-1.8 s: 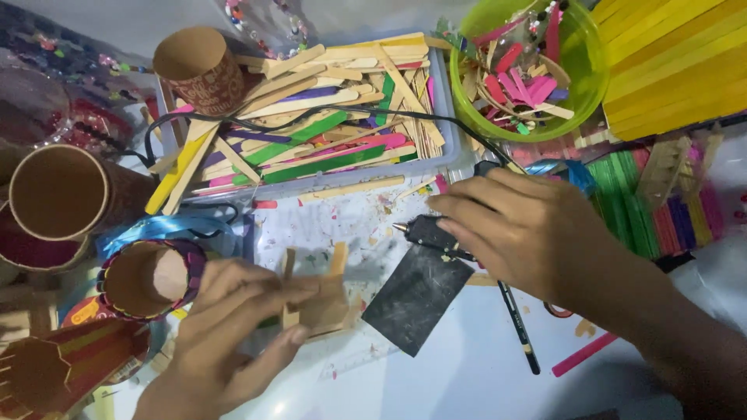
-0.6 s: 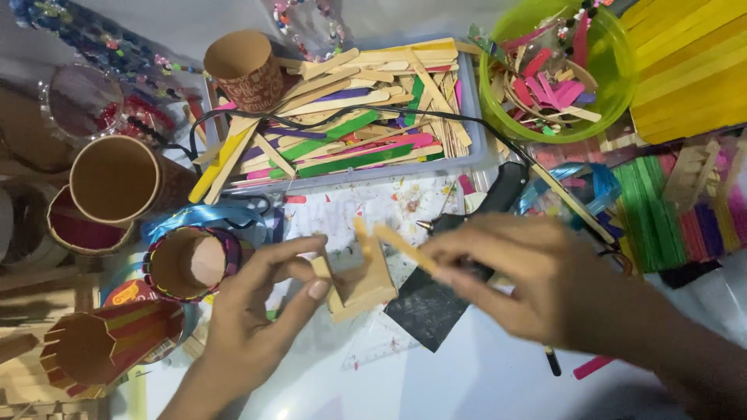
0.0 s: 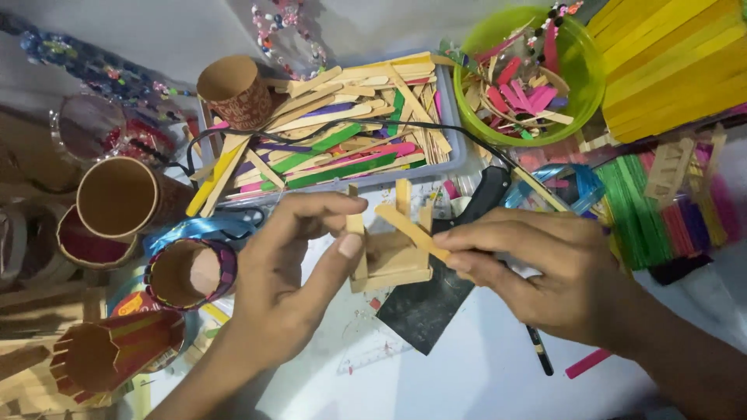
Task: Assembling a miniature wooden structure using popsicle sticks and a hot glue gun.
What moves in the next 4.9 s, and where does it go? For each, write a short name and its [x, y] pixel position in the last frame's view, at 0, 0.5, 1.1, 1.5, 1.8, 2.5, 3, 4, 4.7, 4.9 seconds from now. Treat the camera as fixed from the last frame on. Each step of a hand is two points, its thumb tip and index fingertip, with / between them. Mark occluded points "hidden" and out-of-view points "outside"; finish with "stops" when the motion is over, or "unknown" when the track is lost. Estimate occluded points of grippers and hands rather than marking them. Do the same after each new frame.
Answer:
small popsicle-stick structure with upright posts: [391, 251] [397, 261] [391, 256] [395, 246] [403, 239] [418, 244] [385, 263] [383, 265] [379, 250] [381, 253]
plain wooden popsicle stick: [425, 241] [400, 255] [387, 253] [391, 244] [405, 250] [427, 280] [388, 293] [387, 289] [400, 258] [393, 260]
left hand: [349, 238]/[354, 206] [362, 249]/[373, 225] [347, 245]/[360, 229] [351, 239]/[357, 224] [343, 251]/[348, 238] [380, 297]/[339, 246] [409, 299]/[358, 194] [417, 293]/[380, 191] [396, 266]/[368, 186] [394, 275]/[366, 182]
right hand: [454, 266]/[437, 236] [436, 270]/[432, 261] [435, 269]/[438, 249] [439, 258]/[444, 250] [450, 262]/[450, 238] [465, 285]/[466, 259] [433, 308]/[431, 284] [435, 280]/[437, 272] [432, 275]/[426, 263] [435, 284]/[424, 264]

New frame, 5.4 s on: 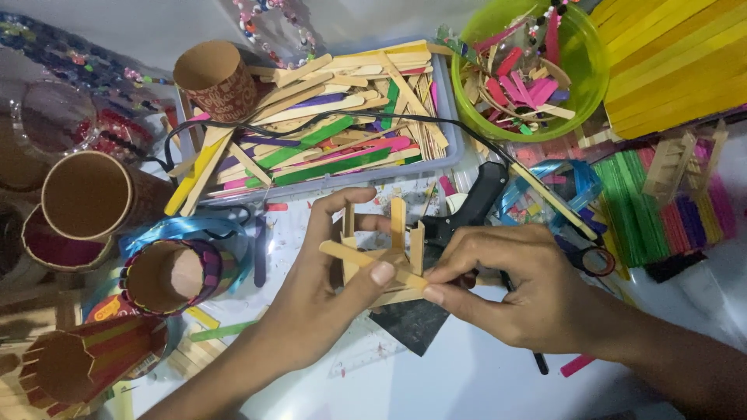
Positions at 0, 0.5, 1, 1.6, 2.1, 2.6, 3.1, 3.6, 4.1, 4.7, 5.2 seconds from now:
plain wooden popsicle stick: [381, 267] [386, 259] [378, 254] stops
left hand: [386, 263]/[373, 196] [374, 258]/[371, 221] [365, 249]/[387, 239] [397, 264]/[398, 271] [401, 266]/[410, 274] [399, 268]/[408, 268] [404, 270]/[409, 275] [404, 269]/[408, 270] [405, 271]/[413, 260] [403, 272]/[413, 258] [406, 274]/[411, 269]
right hand: [427, 292]/[432, 284] [430, 283]/[432, 273] [428, 285]/[427, 264] [425, 286]/[422, 275] stops

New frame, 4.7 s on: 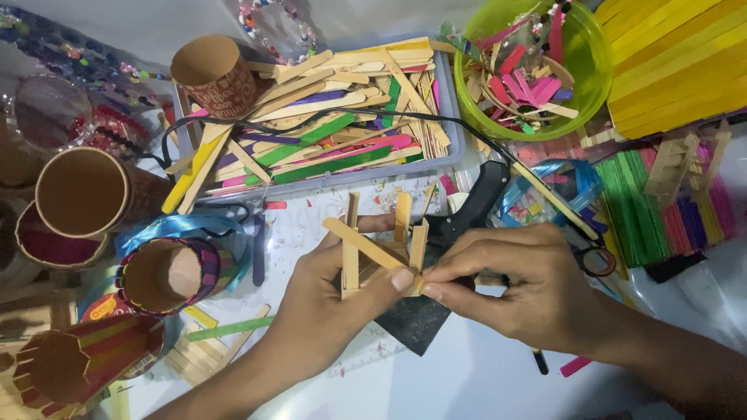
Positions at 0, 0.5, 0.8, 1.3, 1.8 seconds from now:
left hand: [405, 271]/[414, 257] [407, 273]/[412, 268] [406, 271]/[413, 264] [405, 271]/[417, 265] [408, 272]/[413, 277]

